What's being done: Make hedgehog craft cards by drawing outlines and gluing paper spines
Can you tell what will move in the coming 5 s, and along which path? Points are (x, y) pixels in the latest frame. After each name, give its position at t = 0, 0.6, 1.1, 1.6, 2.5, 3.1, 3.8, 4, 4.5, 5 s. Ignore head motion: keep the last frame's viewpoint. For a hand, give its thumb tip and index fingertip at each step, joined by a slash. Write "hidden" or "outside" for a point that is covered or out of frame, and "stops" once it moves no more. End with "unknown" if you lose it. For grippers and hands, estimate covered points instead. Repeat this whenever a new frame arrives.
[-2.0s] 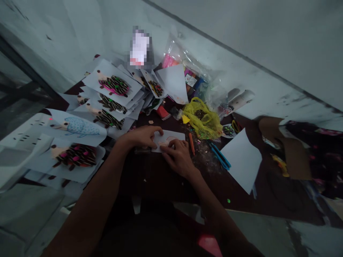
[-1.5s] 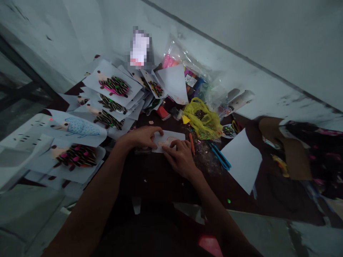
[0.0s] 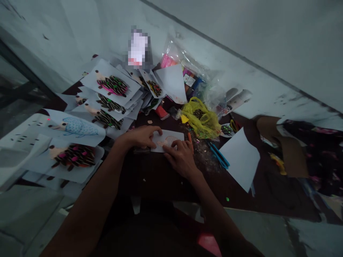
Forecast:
right hand: (164, 153)/(162, 146) (167, 152)/(165, 147) (162, 154)/(160, 147) (162, 154)/(161, 146) (165, 154)/(163, 148) (162, 152)/(162, 144) (159, 151)/(158, 142) (158, 151)/(158, 143) (166, 147)/(166, 141) (165, 148)/(164, 142)

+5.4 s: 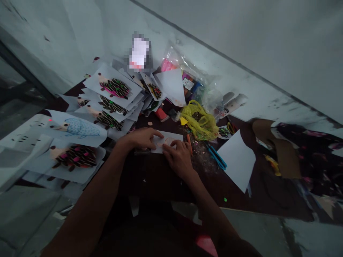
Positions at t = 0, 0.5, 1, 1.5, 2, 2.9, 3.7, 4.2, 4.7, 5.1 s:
right hand: (164, 151)/(162, 145) (164, 150)/(162, 144) (163, 151)/(162, 143) (158, 153)/(157, 144) (155, 154)/(156, 146) (166, 150)/(165, 144) (161, 150)/(160, 144) (166, 148)/(165, 142) (163, 150)/(162, 144) (160, 151)/(160, 144)

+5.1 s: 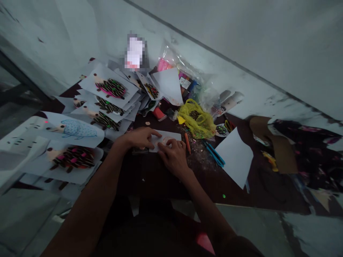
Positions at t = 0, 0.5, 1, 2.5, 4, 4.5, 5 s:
right hand: (159, 150)/(158, 143) (172, 148)/(168, 143) (163, 151)/(161, 147) (162, 149)/(162, 141) (164, 147)/(162, 142) (172, 146)/(168, 143) (162, 156)/(161, 149)

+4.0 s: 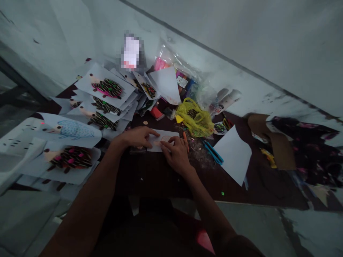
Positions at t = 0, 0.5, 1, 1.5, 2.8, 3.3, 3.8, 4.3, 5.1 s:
left hand: (151, 146)/(159, 136) (150, 146)/(158, 137) (151, 146)/(158, 136) (152, 146)/(158, 136) (148, 119)/(153, 115) (150, 140)/(156, 134) (149, 140)/(156, 135) (151, 139)/(156, 137) (152, 144)/(156, 137)
right hand: (162, 147)/(160, 141) (170, 145)/(166, 142) (160, 155)/(159, 148) (169, 147)/(167, 143) (163, 145)/(158, 142) (159, 147)/(154, 143) (159, 149)/(155, 144) (154, 154)/(154, 146) (156, 152)/(154, 144)

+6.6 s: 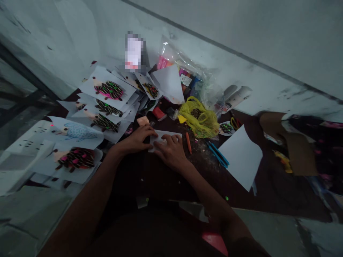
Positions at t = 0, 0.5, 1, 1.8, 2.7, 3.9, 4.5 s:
right hand: (154, 151)/(154, 143) (155, 152)/(154, 143) (160, 156)/(158, 146) (155, 154)/(155, 144) (162, 150)/(159, 143) (159, 154)/(158, 144) (161, 147)/(157, 144)

